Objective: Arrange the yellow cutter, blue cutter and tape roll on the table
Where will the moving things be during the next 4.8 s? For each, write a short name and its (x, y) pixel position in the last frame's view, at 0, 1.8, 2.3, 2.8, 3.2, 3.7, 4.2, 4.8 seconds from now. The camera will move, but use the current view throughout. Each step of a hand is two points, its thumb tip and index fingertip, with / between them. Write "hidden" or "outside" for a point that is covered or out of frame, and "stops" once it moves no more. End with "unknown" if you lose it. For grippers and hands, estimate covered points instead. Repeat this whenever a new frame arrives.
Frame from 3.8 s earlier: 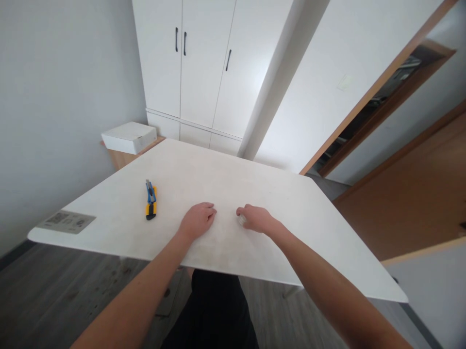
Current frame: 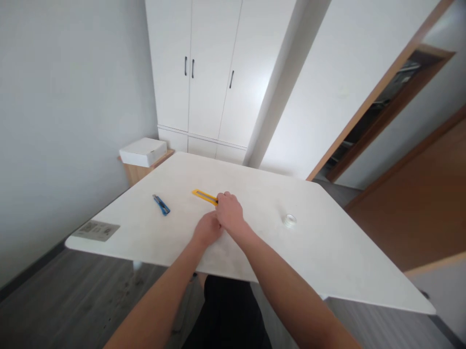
yellow cutter: (209, 198) (298, 237) stops
blue cutter: (162, 205) (160, 202) (254, 218) (301, 249) stops
right hand: (220, 204)/(217, 202) (164, 209)/(169, 203) (262, 225)/(260, 222) (312, 257)/(306, 249) (265, 237)/(262, 229) (232, 233)/(235, 221) stops

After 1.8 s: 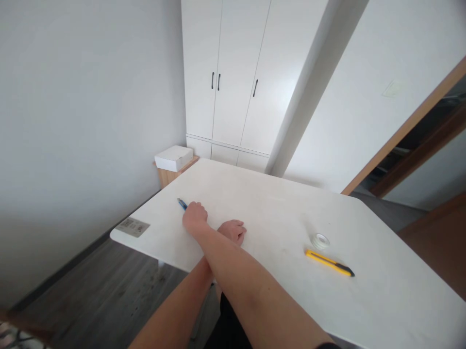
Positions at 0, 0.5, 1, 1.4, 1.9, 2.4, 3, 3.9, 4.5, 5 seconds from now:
blue cutter: (183, 206) (278, 233) (338, 280) (343, 282) stops
right hand: (187, 213)/(191, 208) (287, 242)/(283, 238) (353, 292)/(343, 280) (290, 256)/(286, 247) (252, 246)/(255, 233) (252, 245)/(255, 233) (252, 245)/(255, 233) (252, 245)/(255, 232) (252, 245)/(256, 233) (256, 250)/(257, 238)

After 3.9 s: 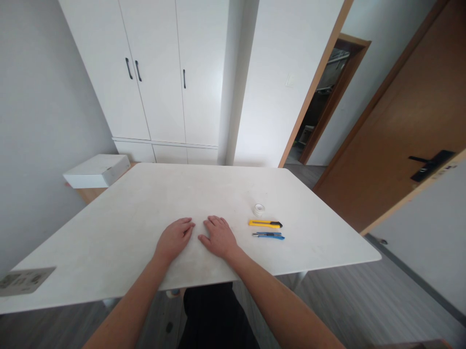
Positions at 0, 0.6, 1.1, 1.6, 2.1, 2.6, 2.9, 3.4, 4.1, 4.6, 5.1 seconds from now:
yellow cutter: (265, 224) (265, 224) (265, 224) (265, 224) (262, 225) (287, 207) (267, 199) (240, 196) (150, 212) (120, 218) (124, 231)
blue cutter: (269, 236) (269, 236) (269, 236) (265, 234) (266, 222) (290, 209) (271, 200) (243, 196) (153, 211) (123, 216) (106, 249)
whitish tape roll: (259, 208) (259, 208) (259, 208) (259, 208) (259, 208) (259, 208) (259, 208) (218, 214) (145, 224) (149, 222) (154, 220)
right hand: (200, 236)/(203, 223) (200, 236)/(203, 223) (205, 239)/(205, 227) (268, 237)/(264, 233) (270, 226)/(264, 223) (278, 210)/(278, 210) (264, 208)/(266, 204) (237, 208)/(242, 202) (147, 227)/(158, 217) (128, 228)/(130, 220) (130, 218)/(138, 208)

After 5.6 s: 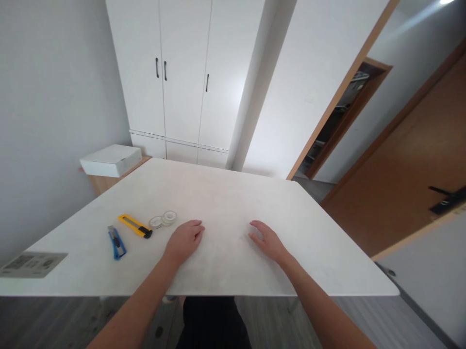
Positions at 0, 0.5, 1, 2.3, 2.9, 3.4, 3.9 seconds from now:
left hand: (202, 232)/(206, 231) (202, 233)/(204, 231) (203, 233)/(204, 231) (203, 232)/(205, 231) (203, 231)/(205, 231) (198, 233)/(201, 223) (198, 232)/(200, 223)
right hand: (251, 235)/(249, 225) (253, 244)/(253, 228) (253, 243)/(253, 228) (253, 243)/(253, 228) (220, 224)/(217, 221) (162, 225)/(162, 216) (154, 231)/(147, 222)

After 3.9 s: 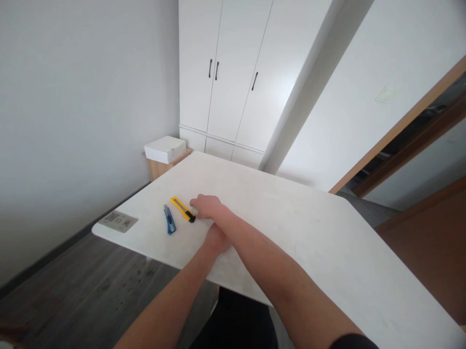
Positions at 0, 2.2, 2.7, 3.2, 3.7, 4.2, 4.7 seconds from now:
whitish tape roll: hidden (197, 213) (197, 213) (197, 213) (196, 214) (197, 214) (214, 203)
left hand: (233, 227)/(236, 220) (233, 227)/(236, 223) (233, 228)/(236, 223) (233, 229)/(236, 223) (235, 229)/(237, 221) (234, 229)/(237, 222) (236, 229)/(237, 231)
right hand: (197, 217)/(192, 207) (201, 218)/(194, 210) (200, 217)/(194, 211) (199, 220)/(194, 211) (200, 217)/(194, 211) (199, 219)/(195, 212) (216, 209)/(212, 200)

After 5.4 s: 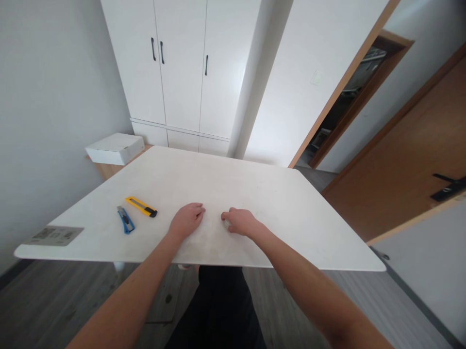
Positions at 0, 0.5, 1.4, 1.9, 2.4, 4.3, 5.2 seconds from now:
yellow cutter: (141, 207) (141, 207) (141, 207) (141, 207) (141, 207) (172, 192) (272, 219)
whitish tape roll: (226, 224) (231, 220) (231, 220) (228, 222) (245, 212) (269, 203) (269, 203)
right hand: (229, 228)/(222, 220) (258, 223)/(256, 211) (260, 223)/(257, 214) (231, 231)/(222, 214) (247, 218)/(242, 208) (186, 199)/(184, 195) (282, 223)/(277, 213)

